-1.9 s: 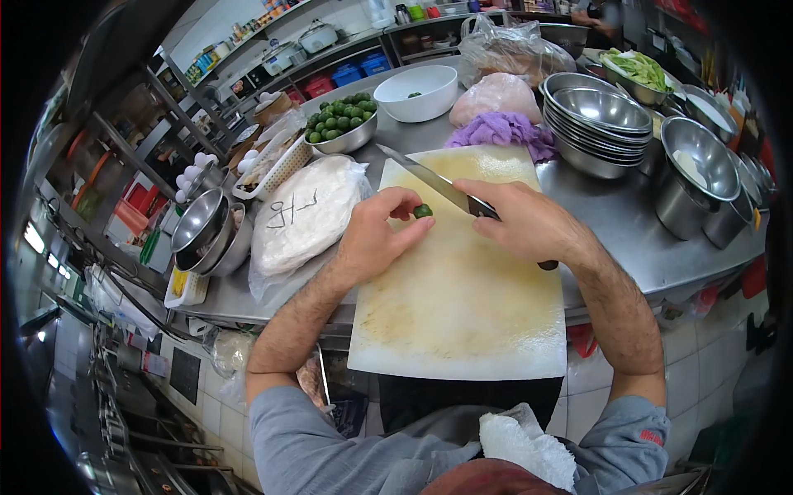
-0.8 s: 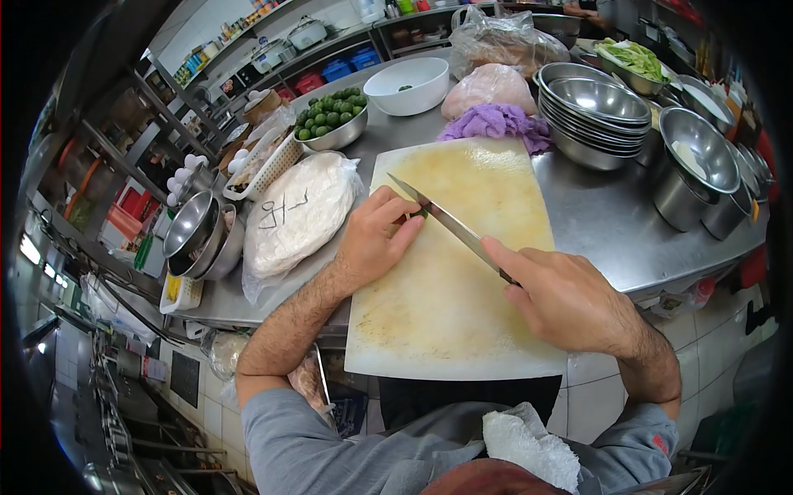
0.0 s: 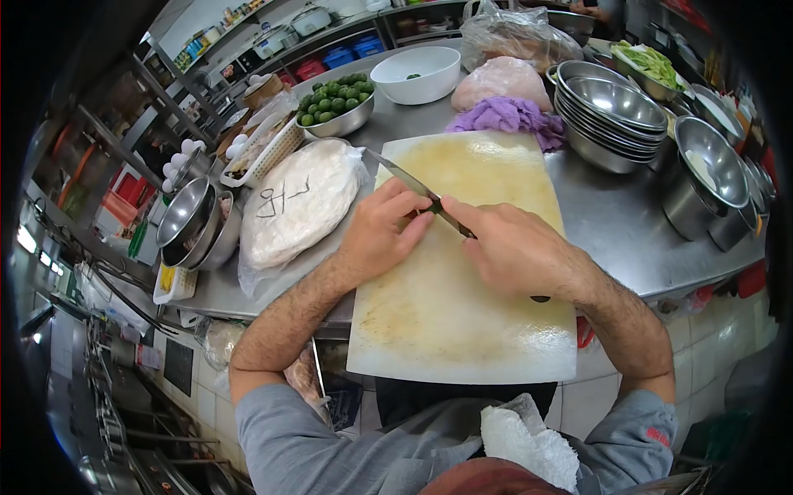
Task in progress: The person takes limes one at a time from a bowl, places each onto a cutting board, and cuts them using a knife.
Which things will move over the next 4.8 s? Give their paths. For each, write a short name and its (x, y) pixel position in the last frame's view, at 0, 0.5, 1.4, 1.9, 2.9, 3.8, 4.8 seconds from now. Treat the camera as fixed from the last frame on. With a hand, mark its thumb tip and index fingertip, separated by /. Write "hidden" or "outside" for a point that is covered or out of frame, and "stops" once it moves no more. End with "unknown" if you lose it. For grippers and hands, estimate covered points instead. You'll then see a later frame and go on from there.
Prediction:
kitchen knife with dark handle: (447, 217) (477, 155) (500, 146) (483, 165) (483, 162) (484, 171) (478, 174)
left hand: (427, 214)/(425, 203) (429, 205)/(426, 190) (305, 121)/(336, 162) (171, 455)/outside (166, 491)/outside (330, 103)/(325, 94) (376, 165)/(396, 157)
right hand: (477, 244)/(457, 203) (507, 185)/(483, 140) (523, 169)/(507, 132) (503, 187)/(483, 147) (506, 187)/(487, 147) (505, 198)/(487, 153) (506, 202)/(484, 155)

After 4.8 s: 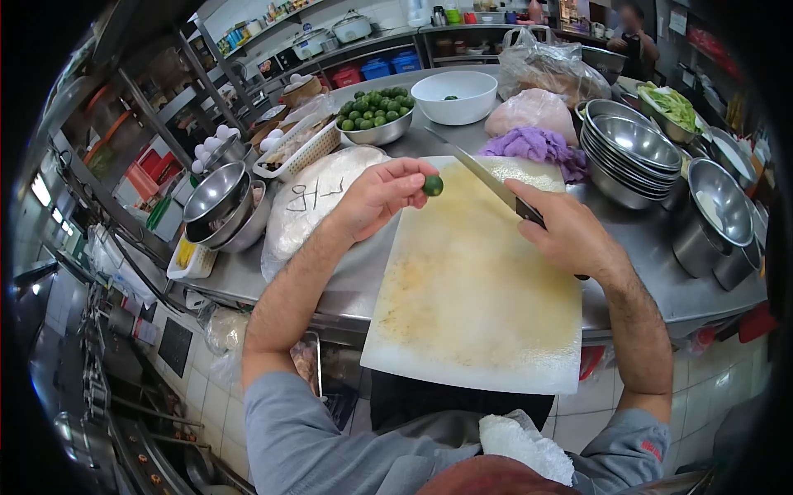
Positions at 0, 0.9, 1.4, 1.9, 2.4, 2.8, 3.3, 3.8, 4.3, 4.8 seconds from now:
kitchen knife with dark handle: (506, 196) (505, 226) (506, 221) (504, 221) (514, 246) (511, 259) (494, 242) (468, 222) (458, 212) (491, 167)
small green lime: (432, 186) (440, 220) (420, 181) (446, 208) (445, 209) (446, 209) (446, 209) (446, 209) (443, 209) (445, 200)
left hand: (415, 175)/(433, 170) (433, 226)/(435, 209) (404, 179)/(421, 162) (444, 214)/(444, 196) stops
right hand: (529, 224)/(513, 179) (525, 253)/(507, 212) (526, 248)/(508, 208) (527, 250)/(510, 209) (539, 279)/(527, 244) (543, 302)/(532, 264) (527, 284)/(506, 231) (492, 244)/(475, 213) (479, 236)/(463, 203) (507, 201)/(493, 162)

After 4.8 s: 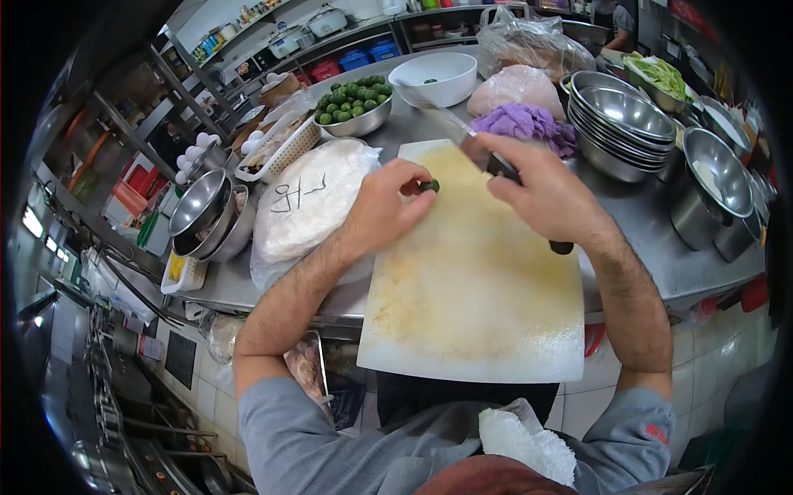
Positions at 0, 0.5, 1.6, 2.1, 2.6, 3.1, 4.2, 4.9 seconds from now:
kitchen knife with dark handle: (475, 148) (503, 127) (479, 179) (484, 233) (490, 246) (465, 228) (488, 155) (513, 133)
small green lime: hidden hidden (426, 191) (431, 212) (433, 210) (435, 210) (433, 206) hidden
left hand: (428, 191)/(426, 177) (423, 70)/(416, 60) (417, 197)/(418, 178) (427, 220)/(428, 202) (431, 216)/(431, 200) (431, 216)/(432, 200) (430, 214)/(430, 196) (406, 72)/(400, 60)
right hand: (495, 183)/(477, 143) (518, 154)/(513, 111) (499, 201)/(480, 163) (512, 259)/(494, 230) (528, 297)/(508, 242) (496, 255)/(473, 210) (506, 180)/(474, 143) (533, 159)/(521, 123)

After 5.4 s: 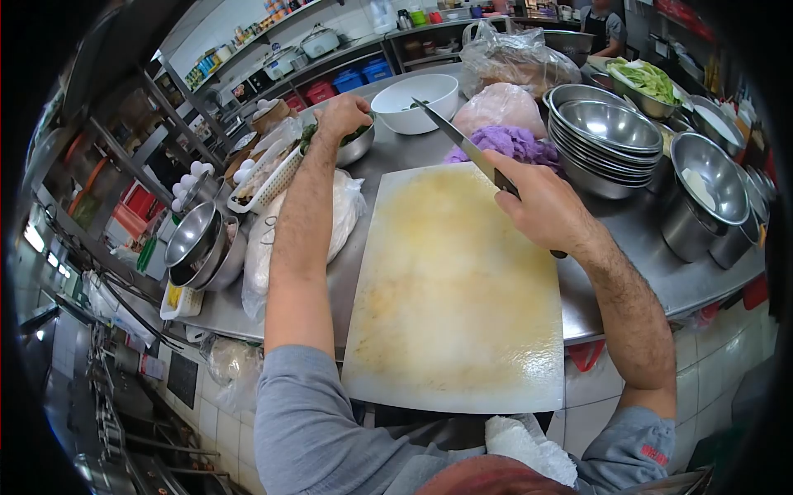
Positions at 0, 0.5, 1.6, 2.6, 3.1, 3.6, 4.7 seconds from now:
kitchen knife with dark handle: (483, 165) (480, 180) (465, 283) (426, 255) (455, 196) (486, 163) (476, 197)
small green lime: hidden (390, 183) (411, 248) (408, 249) (409, 243) (399, 94) hidden
left hand: (367, 121)/(366, 110) (380, 189)/(385, 170) (408, 253)/(408, 237) (409, 255)/(410, 237) (405, 250)/(402, 236) (406, 94)/(398, 84) (393, 199)/(386, 182)
right hand: (508, 192)/(493, 160) (503, 206)/(482, 164) (507, 331)/(485, 278) (452, 278)/(434, 239) (477, 224)/(455, 180) (505, 191)/(495, 148) (495, 225)/(475, 180)

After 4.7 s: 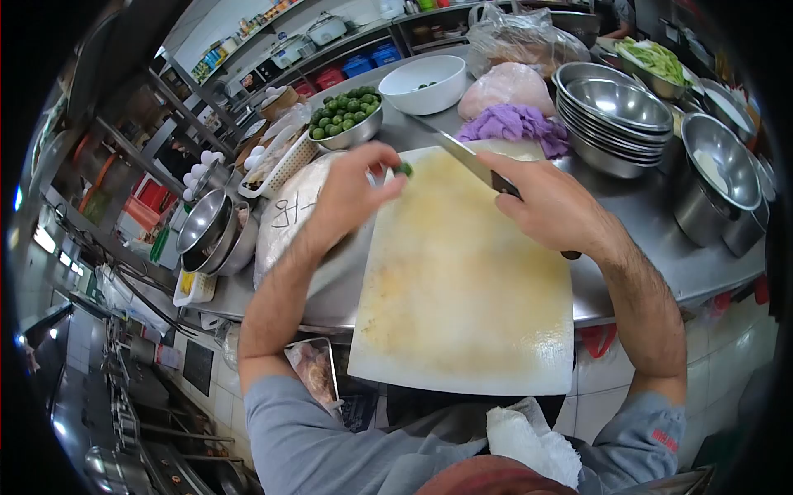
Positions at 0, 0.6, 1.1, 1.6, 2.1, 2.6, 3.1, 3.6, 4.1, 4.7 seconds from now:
kitchen knife with dark handle: (483, 173) (485, 244) (480, 245) (451, 222) (441, 213) (438, 210) (474, 157) (495, 134) (486, 143) (467, 196)
small green lime: (401, 170) (430, 210) (430, 211) (428, 209) (427, 210) (428, 210) (417, 175) hidden hidden hidden
left hand: (401, 177)/(394, 161) (431, 218)/(426, 202) (429, 219)/(425, 202) (427, 218)/(426, 199) (427, 217)/(425, 200) (428, 217)/(425, 199) (417, 181)/(411, 166) (368, 70)/(366, 60) (339, 108)/(339, 91) (404, 233)/(417, 216)
right hand: (503, 201)/(482, 156) (518, 281)/(496, 232) (512, 281)/(490, 231) (481, 248)/(460, 207) (462, 234)/(445, 204) (454, 229)/(439, 205) (490, 182)/(472, 132) (509, 165)/(504, 120) (504, 172)/(494, 122) (493, 220)/(475, 179)

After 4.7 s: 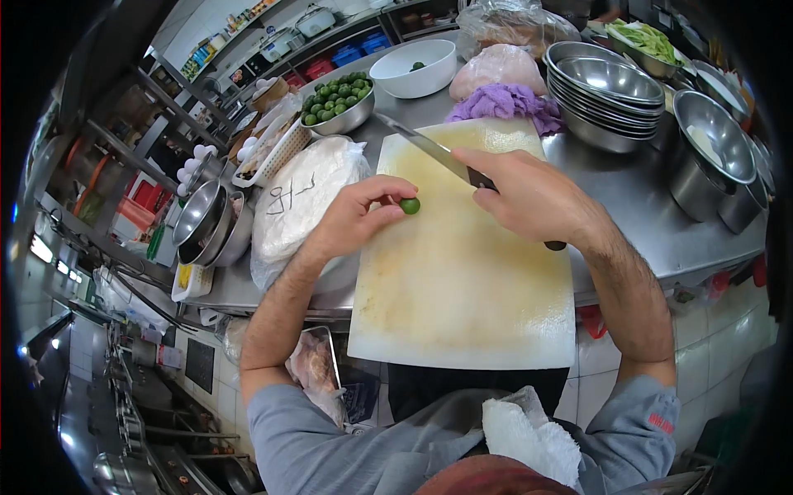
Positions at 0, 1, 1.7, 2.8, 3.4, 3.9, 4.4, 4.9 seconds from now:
kitchen knife with dark handle: (461, 171) (459, 196) (463, 227) (415, 207) (409, 201) (469, 106) (475, 106) (470, 115)
small green lime: (409, 205) (406, 201) (404, 201) (400, 203) (401, 203) (399, 149) hidden hidden
left hand: (399, 211)/(411, 194) (405, 207)/(403, 192) (404, 207)/(401, 196) (400, 208)/(396, 196) (400, 208)/(400, 193) (402, 157)/(398, 140) (341, 71)/(344, 57) (327, 93)/(323, 80)
right hand: (488, 193)/(468, 154) (482, 216)/(459, 177) (500, 265)/(477, 216) (445, 231)/(424, 190) (431, 221)/(414, 196) (490, 127)/(473, 90) (493, 130)/(478, 88) (486, 137)/(475, 96)

